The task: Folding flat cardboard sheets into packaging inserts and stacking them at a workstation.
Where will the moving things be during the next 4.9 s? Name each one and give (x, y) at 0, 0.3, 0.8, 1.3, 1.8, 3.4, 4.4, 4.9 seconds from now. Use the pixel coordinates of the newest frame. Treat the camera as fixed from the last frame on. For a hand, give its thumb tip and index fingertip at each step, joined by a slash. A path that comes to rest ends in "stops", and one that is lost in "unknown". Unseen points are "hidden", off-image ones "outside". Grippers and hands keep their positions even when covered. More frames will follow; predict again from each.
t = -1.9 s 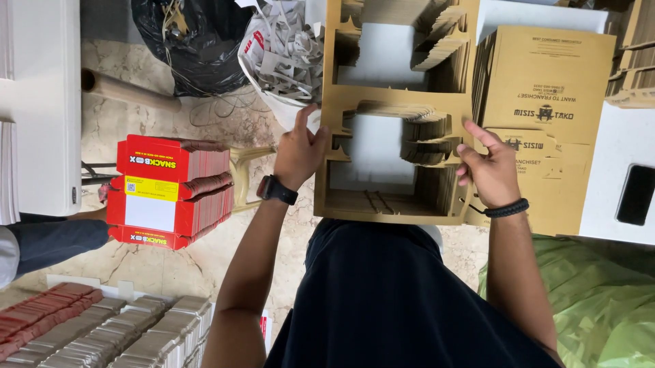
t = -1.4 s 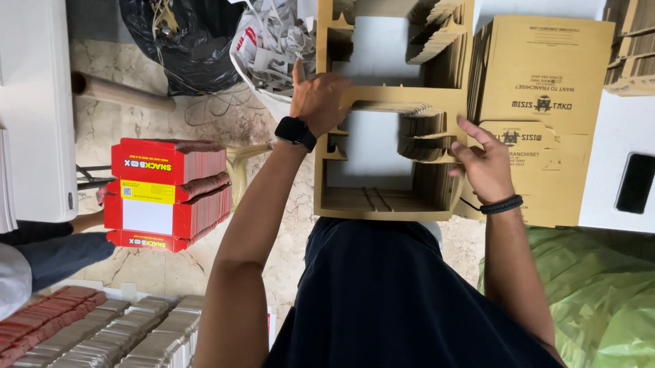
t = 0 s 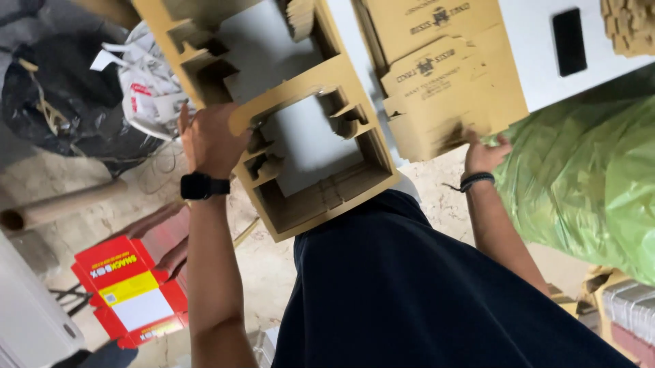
bunch of die-cut brown box blanks: (440, 98) (440, 98) (445, 102) (454, 97) (455, 103) outside outside outside
bunch of printed foil-backed cardboard sheets: (444, 29) (444, 29) (444, 29) (444, 29) (444, 29) (444, 29) (407, 54) (428, 39)
left hand: (248, 131)/(239, 107) (266, 133)/(227, 83) (471, 207)/(466, 172) (442, 130)/(392, 132) (446, 122)/(420, 132) outside (426, 148)/(406, 150) (439, 143)/(412, 143)
right hand: (470, 129)/(500, 136) (480, 126)/(509, 121) (475, 118)/(495, 103) (483, 123)/(504, 101) (487, 124)/(498, 103) outside outside (508, 107)/(521, 87)

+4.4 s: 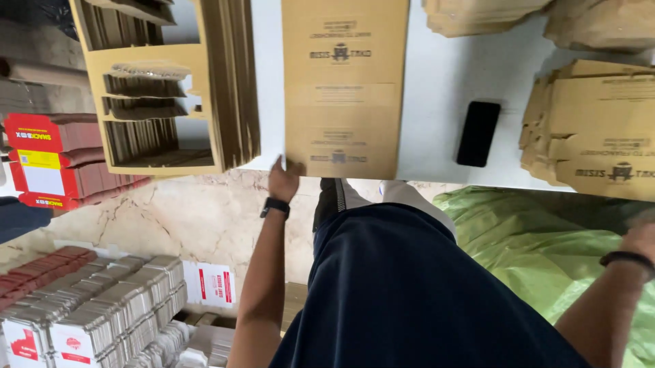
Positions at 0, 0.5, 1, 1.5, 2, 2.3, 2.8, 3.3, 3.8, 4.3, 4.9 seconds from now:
bunch of printed foil-backed cardboard sheets: (342, 77) (357, 71) (353, 70) (356, 70) (352, 74) (351, 73) (364, 56) (363, 85) (365, 99) (359, 77) (354, 64)
left hand: (300, 163)/(288, 158) (302, 164)/(294, 155) (302, 164)/(294, 156) (296, 155)/(291, 152) (290, 131)/(299, 131) (269, 109)/(285, 113) (307, 52)/(299, 49) (298, 49)/(304, 71) (305, 74)/(304, 84) (290, 104)/(283, 81) (299, 127)/(298, 111)
right hand: (633, 236)/(639, 239) (375, 162)/(404, 152) (387, 162)/(406, 158) (391, 146)/(406, 147) (418, 165)/(425, 123) (397, 108)/(399, 108) (411, 27)/(411, 51) (410, 52)/(415, 50) (410, 76)/(413, 89) (421, 108)/(430, 92) (404, 135)/(419, 107)

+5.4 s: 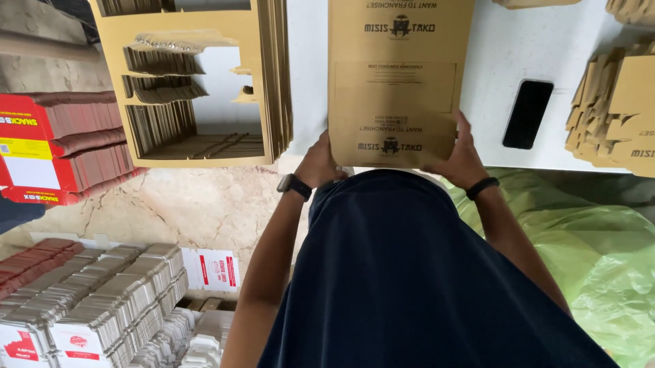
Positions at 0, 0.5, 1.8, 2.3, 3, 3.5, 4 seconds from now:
left hand: (355, 176)/(335, 128) (345, 140)/(335, 138) (355, 128)/(343, 133) (374, 116)/(366, 116) (347, 107)/(339, 122) (348, 101)/(338, 124) (353, 111)/(337, 129)
right hand: (416, 165)/(455, 105) (407, 154)/(408, 137) (359, 141)/(368, 155) (373, 152)/(380, 155) (339, 101)/(354, 116) (343, 124)/(361, 137) (352, 124)/(360, 136)

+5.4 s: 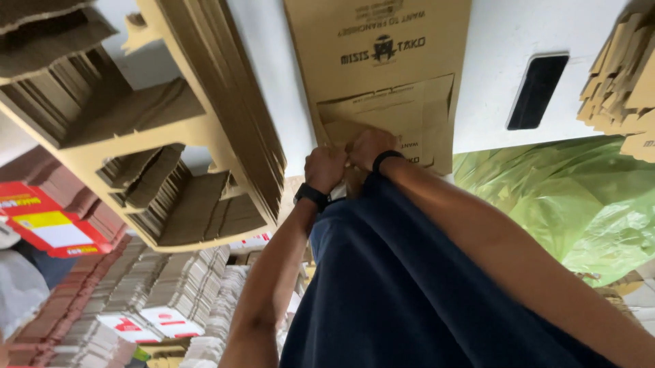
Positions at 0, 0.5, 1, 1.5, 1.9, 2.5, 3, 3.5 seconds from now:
left hand: (342, 154)/(338, 161) (342, 145)/(334, 156) (343, 153)/(334, 163) (343, 145)/(331, 155) (344, 160)/(331, 151) (335, 143)/(330, 144) (333, 143)/(327, 140) (343, 140)/(325, 138)
right hand: (353, 151)/(356, 161) (352, 153)/(355, 155) (355, 151)/(357, 152) (342, 143)/(358, 161) (347, 143)/(360, 162) (353, 165)/(363, 171) (355, 156)/(359, 164) (352, 154)/(361, 159)

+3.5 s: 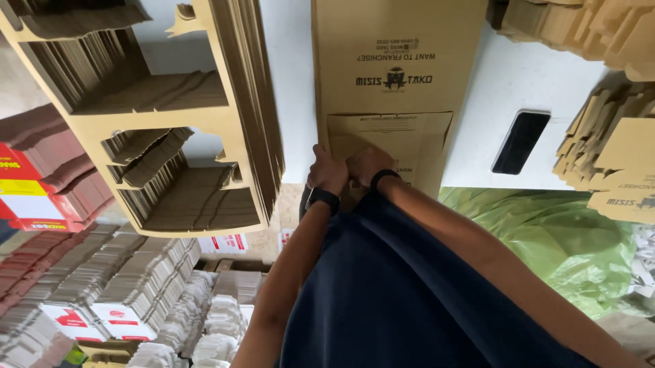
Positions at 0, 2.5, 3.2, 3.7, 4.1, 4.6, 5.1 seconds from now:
bunch of printed foil-backed cardboard sheets: (393, 104) (390, 85) (390, 99) (388, 94) stops
right hand: (349, 172)/(356, 178) (477, 55)/(483, 27) (429, 178)/(429, 173) (435, 178)/(440, 167) (429, 173)/(432, 172) (424, 184)/(426, 179) (423, 170)/(415, 170)

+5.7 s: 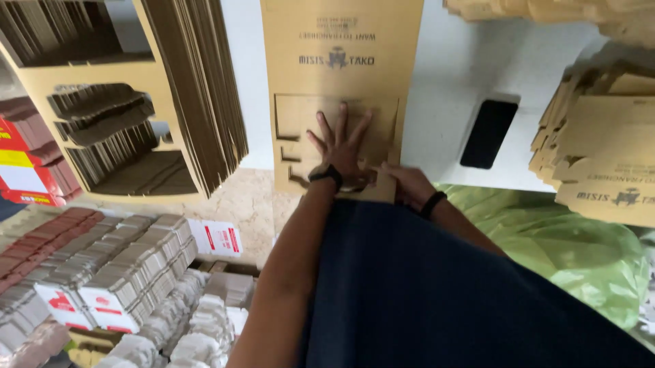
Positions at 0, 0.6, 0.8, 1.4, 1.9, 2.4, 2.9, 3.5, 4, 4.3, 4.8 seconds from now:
bunch of die-cut brown box blanks: hidden hidden hidden hidden hidden hidden hidden (352, 173) (351, 196) (527, 283) (629, 177)
left hand: (369, 179)/(369, 116) (374, 158)/(354, 98) (373, 150)/(353, 99) (371, 155)/(352, 101) (369, 152)/(356, 97) (378, 157)/(357, 99) (359, 173)/(353, 140) (353, 186)/(344, 180) (348, 154)/(344, 144) (349, 176)/(344, 174) (347, 202)/(346, 196)
right hand: (378, 164)/(380, 172) (371, 158)/(383, 165) (370, 158)/(383, 161) (368, 155)/(387, 172) (384, 140)/(376, 160) (401, 136)/(395, 157) (396, 136)/(388, 143) (366, 191)/(368, 193) (368, 212)/(384, 200) (543, 326)/(576, 317) outside

